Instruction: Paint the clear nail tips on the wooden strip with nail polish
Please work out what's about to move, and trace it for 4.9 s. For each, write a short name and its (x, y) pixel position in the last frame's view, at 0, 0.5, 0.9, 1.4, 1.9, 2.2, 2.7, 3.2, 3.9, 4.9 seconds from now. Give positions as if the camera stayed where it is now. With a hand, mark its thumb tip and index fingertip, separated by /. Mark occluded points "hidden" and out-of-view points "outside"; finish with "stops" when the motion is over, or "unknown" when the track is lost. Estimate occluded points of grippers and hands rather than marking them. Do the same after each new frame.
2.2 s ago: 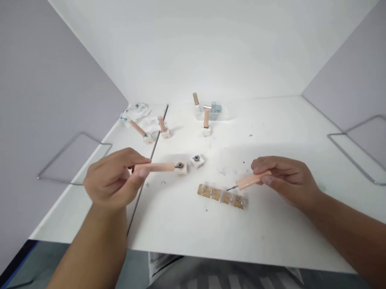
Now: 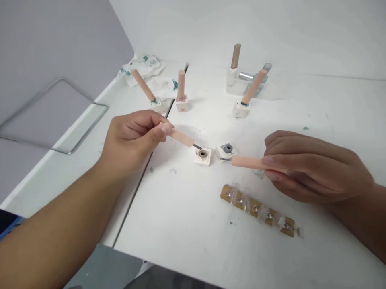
peach-capped polish brush with brownish tip: (180, 136) (181, 139) (179, 142) (180, 144) (181, 147) (183, 148) (180, 150) (181, 146) (192, 147) (194, 138)
peach-capped polish brush with blue-gray tip: (252, 163) (252, 159) (254, 158) (257, 156) (256, 154) (256, 153) (270, 146) (258, 141) (242, 135) (233, 136)
left hand: (170, 126)/(170, 134) (172, 128)/(172, 134) (170, 129)/(169, 136) (171, 133)/(170, 137) (171, 136)/(171, 140) (173, 137)/(174, 142) (171, 146)/(175, 143) (173, 144)/(174, 147) (195, 144)/(184, 151) (198, 137)/(195, 139)
right hand: (266, 166)/(263, 168) (265, 160)/(264, 173) (268, 159)/(269, 174) (269, 159)/(272, 174) (268, 158)/(269, 167) (268, 157)/(269, 168) (279, 147)/(284, 147) (269, 140)/(270, 141) (251, 130)/(248, 137) (229, 140)/(237, 147)

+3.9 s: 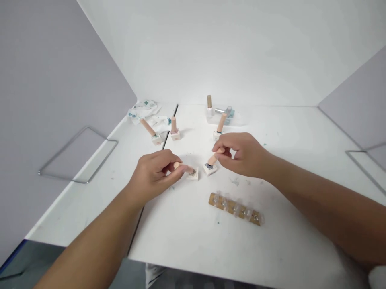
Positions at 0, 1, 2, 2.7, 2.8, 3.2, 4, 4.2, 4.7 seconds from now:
peach-capped polish brush with blue-gray tip: (215, 157) (210, 157) (212, 158) (224, 148) (224, 148) (224, 148) (290, 164) (294, 164) (282, 169)
left hand: (185, 165)/(179, 171) (188, 160)/(186, 162) unknown
right hand: (220, 153)/(219, 157) (208, 160)/(215, 164) (210, 159)/(216, 165) (223, 137)/(222, 145) (224, 136)/(224, 145) (226, 137)/(225, 144) (309, 164)/(285, 159) (318, 164)/(292, 159) (292, 165)/(279, 164)

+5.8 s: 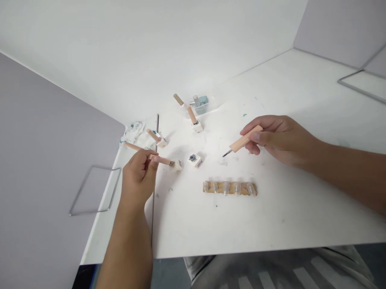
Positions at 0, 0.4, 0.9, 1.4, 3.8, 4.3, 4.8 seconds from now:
peach-capped polish brush with brownish tip: (162, 160) (157, 158) (165, 170) (215, 195) (220, 195) (223, 196) (227, 198)
peach-capped polish brush with blue-gray tip: (245, 140) (245, 139) (249, 147) (243, 167) stops
left hand: (156, 157)/(157, 157) (149, 153)/(153, 158) (153, 169)/(158, 165) (212, 199)/(212, 194) (215, 202)/(218, 197) unknown
right hand: (248, 133)/(243, 136) (250, 132)/(243, 137) (252, 137)/(247, 145) (241, 161)/(240, 165) (239, 159)/(242, 163) stops

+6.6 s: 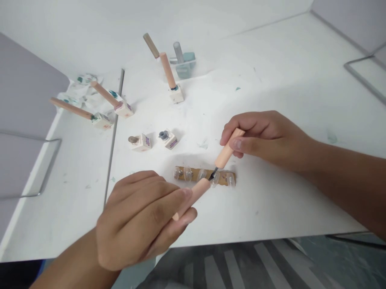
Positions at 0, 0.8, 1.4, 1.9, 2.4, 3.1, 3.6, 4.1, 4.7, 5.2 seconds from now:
peach-capped polish brush with brownish tip: (194, 197) (194, 197) (195, 215) (153, 205) (121, 166) (92, 131) (104, 134) (111, 134) (119, 137) (118, 137)
peach-capped polish brush with blue-gray tip: (229, 150) (229, 153) (235, 156) (241, 148) (219, 120) (151, 113) (152, 120) (155, 122) (158, 128) (159, 128)
left hand: (187, 205)/(190, 198) (189, 206)/(189, 201) (195, 210)/(197, 212) (141, 219)/(148, 206) unknown
right hand: (227, 143)/(227, 149) (228, 146)/(228, 152) (231, 150)/(230, 156) (239, 137)/(236, 144) (215, 109)/(210, 119) (146, 105)/(158, 114) (146, 113)/(158, 121) (149, 117)/(159, 124) (153, 125)/(163, 129) (153, 127)/(163, 130)

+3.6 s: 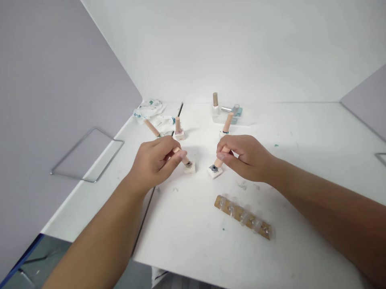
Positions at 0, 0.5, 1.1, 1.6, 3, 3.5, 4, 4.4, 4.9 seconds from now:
peach-capped polish brush with brownish tip: (183, 157) (185, 157) (187, 159) (187, 160) (177, 152) (174, 156) (177, 156) stops
left hand: (182, 151)/(178, 158) (186, 154)/(181, 159) (189, 154)/(183, 159) (189, 157)/(184, 161) (174, 142)/(175, 149) (172, 145)/(171, 150) (175, 147)/(174, 152) (178, 151)/(177, 155) (174, 151)/(175, 153)
right hand: (220, 152)/(224, 159) (217, 154)/(221, 160) (215, 158)/(220, 163) (214, 160)/(219, 164) (223, 145)/(226, 151) (223, 147)/(227, 154) (225, 152)/(228, 159) (226, 157)/(226, 161) (228, 153)/(228, 156)

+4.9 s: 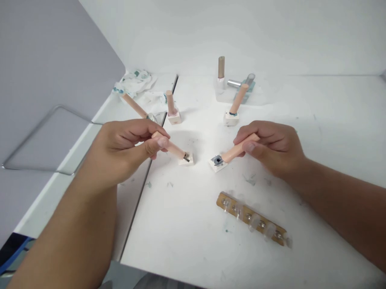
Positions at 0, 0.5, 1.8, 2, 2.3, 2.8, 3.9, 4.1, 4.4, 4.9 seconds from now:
peach-capped polish brush with brownish tip: (171, 147) (167, 137) (168, 143) (169, 142) (169, 145) (172, 146) (166, 154) (169, 172) (175, 182) (174, 173)
peach-capped polish brush with blue-gray tip: (238, 149) (240, 137) (236, 139) (238, 138) (238, 138) (236, 137) stops
left hand: (164, 139)/(166, 142) (161, 126)/(164, 132) (166, 128)/(159, 143) (167, 128)/(162, 143) (168, 130)/(165, 144) (169, 132)/(167, 144) (162, 158)/(168, 151) (164, 175)/(170, 173) (165, 195)/(178, 190) (160, 182)/(165, 182)
right hand: (239, 143)/(237, 147) (241, 127)/(240, 134) (235, 128)/(234, 138) (236, 129)/(235, 136) (235, 129)/(235, 134) (236, 128)/(234, 133) stops

